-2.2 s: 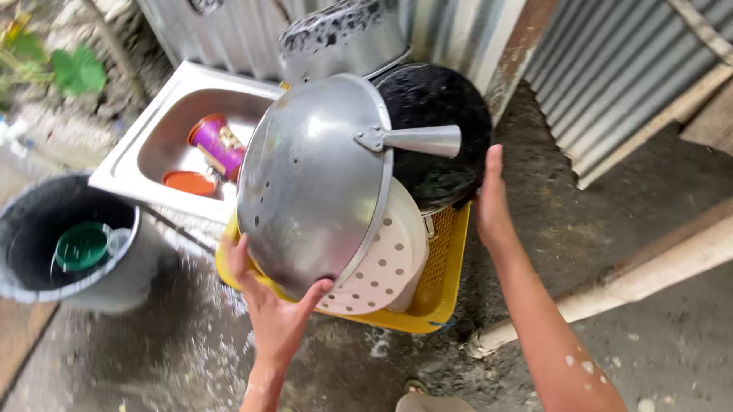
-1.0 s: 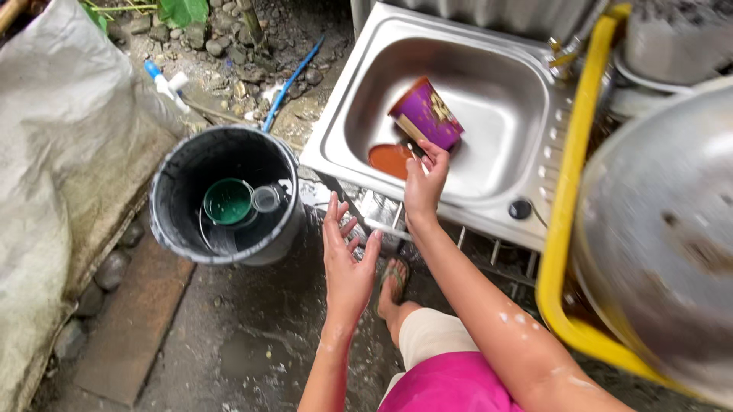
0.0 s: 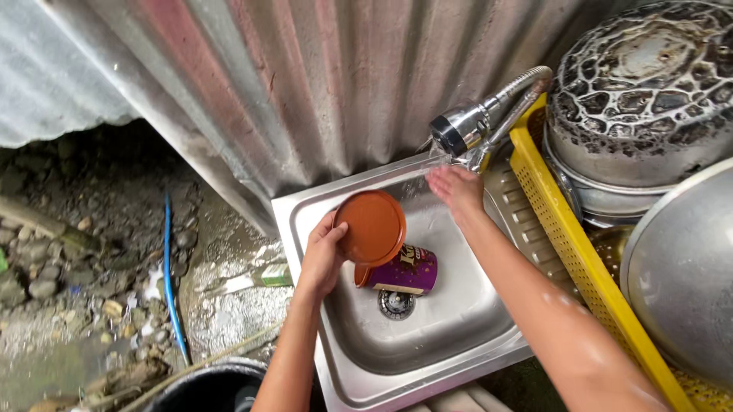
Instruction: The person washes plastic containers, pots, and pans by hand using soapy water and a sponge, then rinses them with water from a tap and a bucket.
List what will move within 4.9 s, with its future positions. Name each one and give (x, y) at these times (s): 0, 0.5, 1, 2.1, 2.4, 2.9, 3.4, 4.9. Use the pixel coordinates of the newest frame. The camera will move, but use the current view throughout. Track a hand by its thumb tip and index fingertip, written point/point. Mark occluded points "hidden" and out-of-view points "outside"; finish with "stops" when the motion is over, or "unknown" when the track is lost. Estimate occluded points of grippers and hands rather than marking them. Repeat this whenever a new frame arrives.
purple plastic ice cream tub: (399, 270) (399, 270) (399, 270) (399, 270) (399, 270) (399, 270) (399, 270) (401, 224)
round orange plastic lid: (369, 228) (400, 185) (398, 174) (394, 165) (431, 195) (410, 185) (479, 193) (619, 247)
left hand: (345, 226)/(355, 216) (377, 169)/(394, 154) (356, 142)/(395, 137) (375, 153)/(401, 152) (401, 146)/(442, 154) (391, 136)/(437, 142) (429, 157)/(451, 159) (335, 240)/(322, 217)
right hand: (446, 163)/(441, 166) (426, 208)/(409, 160) (406, 175)/(408, 161) (402, 185)/(388, 162) (425, 216)/(422, 173) (396, 205)/(374, 169) (482, 182)/(508, 164) (419, 247)/(414, 249)

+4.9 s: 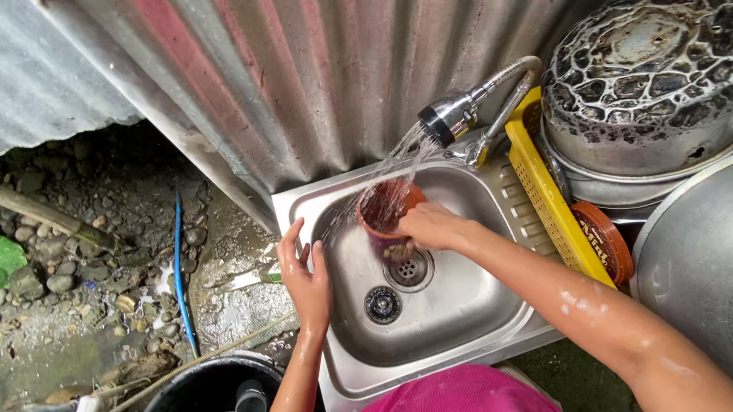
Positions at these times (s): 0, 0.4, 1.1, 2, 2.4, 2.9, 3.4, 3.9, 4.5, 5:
purple plastic ice cream tub: (389, 220) (368, 217) (384, 180) (377, 209) (374, 225) (390, 169) (372, 176) (394, 185) (390, 193) (392, 207)
left hand: (317, 242)/(302, 219) (331, 233)/(311, 213) (404, 205)/(339, 151) (340, 218)/(366, 227) (336, 246)/(380, 256) (338, 238)/(392, 257) (320, 182)/(354, 158) (344, 183)/(389, 161) (357, 183)/(337, 198) (366, 193)/(348, 199)
right hand: (408, 243)/(403, 244) (391, 222)/(386, 217) (409, 172)/(382, 177) (373, 248)/(350, 227) (388, 256)/(384, 249) (413, 224)/(395, 221) (411, 228)/(381, 208) (475, 204)/(458, 195) (364, 195)/(356, 194) (367, 197)/(358, 194)

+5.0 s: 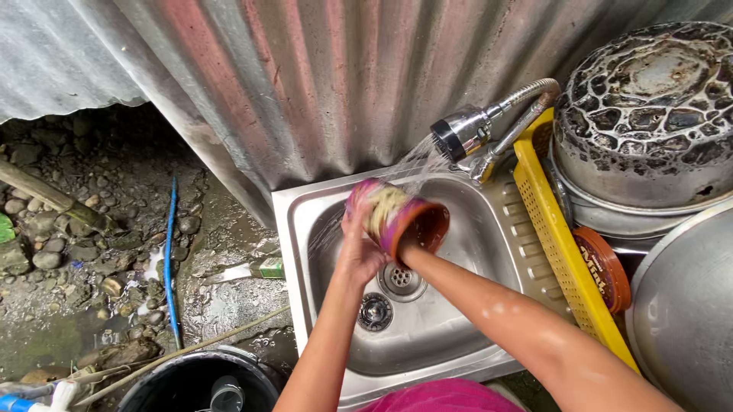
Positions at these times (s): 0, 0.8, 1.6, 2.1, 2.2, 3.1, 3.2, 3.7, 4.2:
purple plastic ice cream tub: (397, 220) (385, 206) (394, 187) (379, 213) (381, 208) (375, 205) (371, 211) (378, 219) (377, 216)
left hand: (374, 204)/(354, 208) (354, 196)/(384, 194) (418, 225)/(356, 183) (387, 256)/(366, 228) (377, 275)/(365, 256) (353, 264)/(358, 253) (348, 249)/(361, 252) (338, 205)/(365, 193) (332, 208)/(365, 196)
right hand: (372, 207)/(364, 204) (372, 190)/(361, 187) (434, 189)/(401, 187) (410, 179)/(386, 165) (386, 218)/(383, 157) (377, 246)/(372, 172) (373, 238)/(380, 161) (445, 229)/(440, 202) (462, 245)/(452, 230)

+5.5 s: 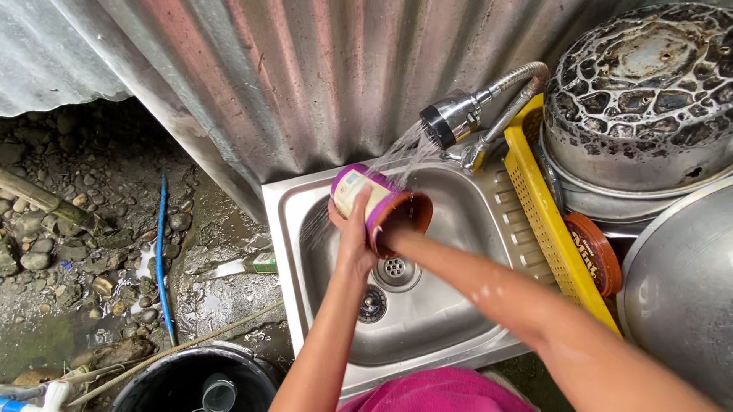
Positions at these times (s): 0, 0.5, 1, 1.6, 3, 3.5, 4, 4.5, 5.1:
purple plastic ice cream tub: (380, 209) (382, 219) (382, 212) (373, 204) (396, 216) (391, 184) (385, 224) (386, 206) (421, 198)
left hand: (358, 195)/(339, 204) (341, 202)/(375, 194) (342, 193)/(376, 190) (346, 185)/(376, 188) (376, 211)/(383, 197) (387, 245)/(399, 209) (347, 207)/(339, 179) (328, 182)/(321, 164) (436, 231)/(410, 160)
right hand: (367, 214)/(363, 209) (362, 217)/(358, 212) (366, 208)/(361, 204) (354, 237)/(345, 219) (426, 180)/(408, 169) (388, 232)/(394, 150) (389, 235)/(400, 162) (433, 175)/(396, 184) (429, 163)/(439, 144)

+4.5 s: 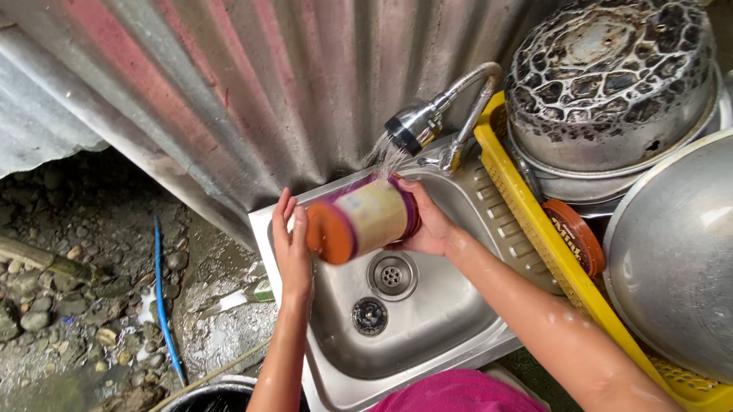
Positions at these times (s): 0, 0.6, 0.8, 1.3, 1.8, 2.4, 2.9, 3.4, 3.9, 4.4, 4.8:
purple plastic ice cream tub: (362, 219) (391, 206) (352, 227) (414, 225) (421, 273) (546, 216) outside (650, 43) (660, 31) (631, 43) (619, 46)
aluminium pot with crackled black bottom: (609, 85) (609, 85) (609, 85) (609, 85) (609, 85) (609, 85) (609, 85) (596, 85) (621, 59) stops
left hand: (299, 204)/(291, 187) (410, 235)/(375, 172) (369, 223)/(328, 191) (426, 271)/(385, 194) (337, 311)/(323, 285) (420, 217)/(426, 187) outside outside outside (689, 44)/(671, 15) (698, 24)/outside
right hand: (400, 183)/(370, 196) (399, 170)/(406, 151) (417, 162)/(415, 174) (430, 246)/(435, 180) (419, 301)/(438, 241) (518, 269)/(615, 159) outside outside (677, 33)/(697, 1) (649, 58)/(652, 25) (656, 52)/(636, 39)

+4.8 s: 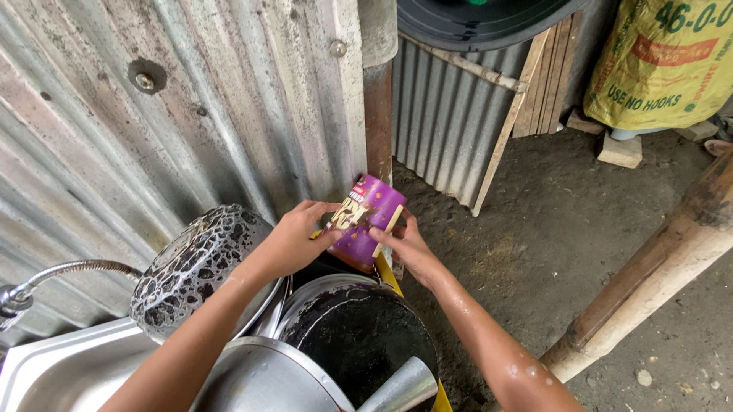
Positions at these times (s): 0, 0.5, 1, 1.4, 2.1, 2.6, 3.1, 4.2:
purple plastic ice cream tub: (364, 222) (352, 210) (344, 199) (309, 247) (255, 261) (359, 211) (303, 241) (277, 261)
aluminium pot with crackled black bottom: (204, 275) (196, 279) (228, 284) (211, 250) (176, 267) (194, 265) (160, 284) (214, 251)
left hand: (339, 234)/(336, 205) (279, 285)/(281, 246) (290, 312)/(274, 233) (235, 270)/(220, 216) (229, 288)/(193, 213) (235, 280)/(209, 225) (171, 290)/(123, 248) (223, 313)/(201, 256)
right hand: (371, 236)/(402, 211) (353, 241)/(380, 180) (345, 232)/(372, 166) (350, 275)/(305, 198) (291, 272)/(275, 206) (358, 206)/(344, 214) (339, 194)/(331, 207) (313, 231)/(307, 228)

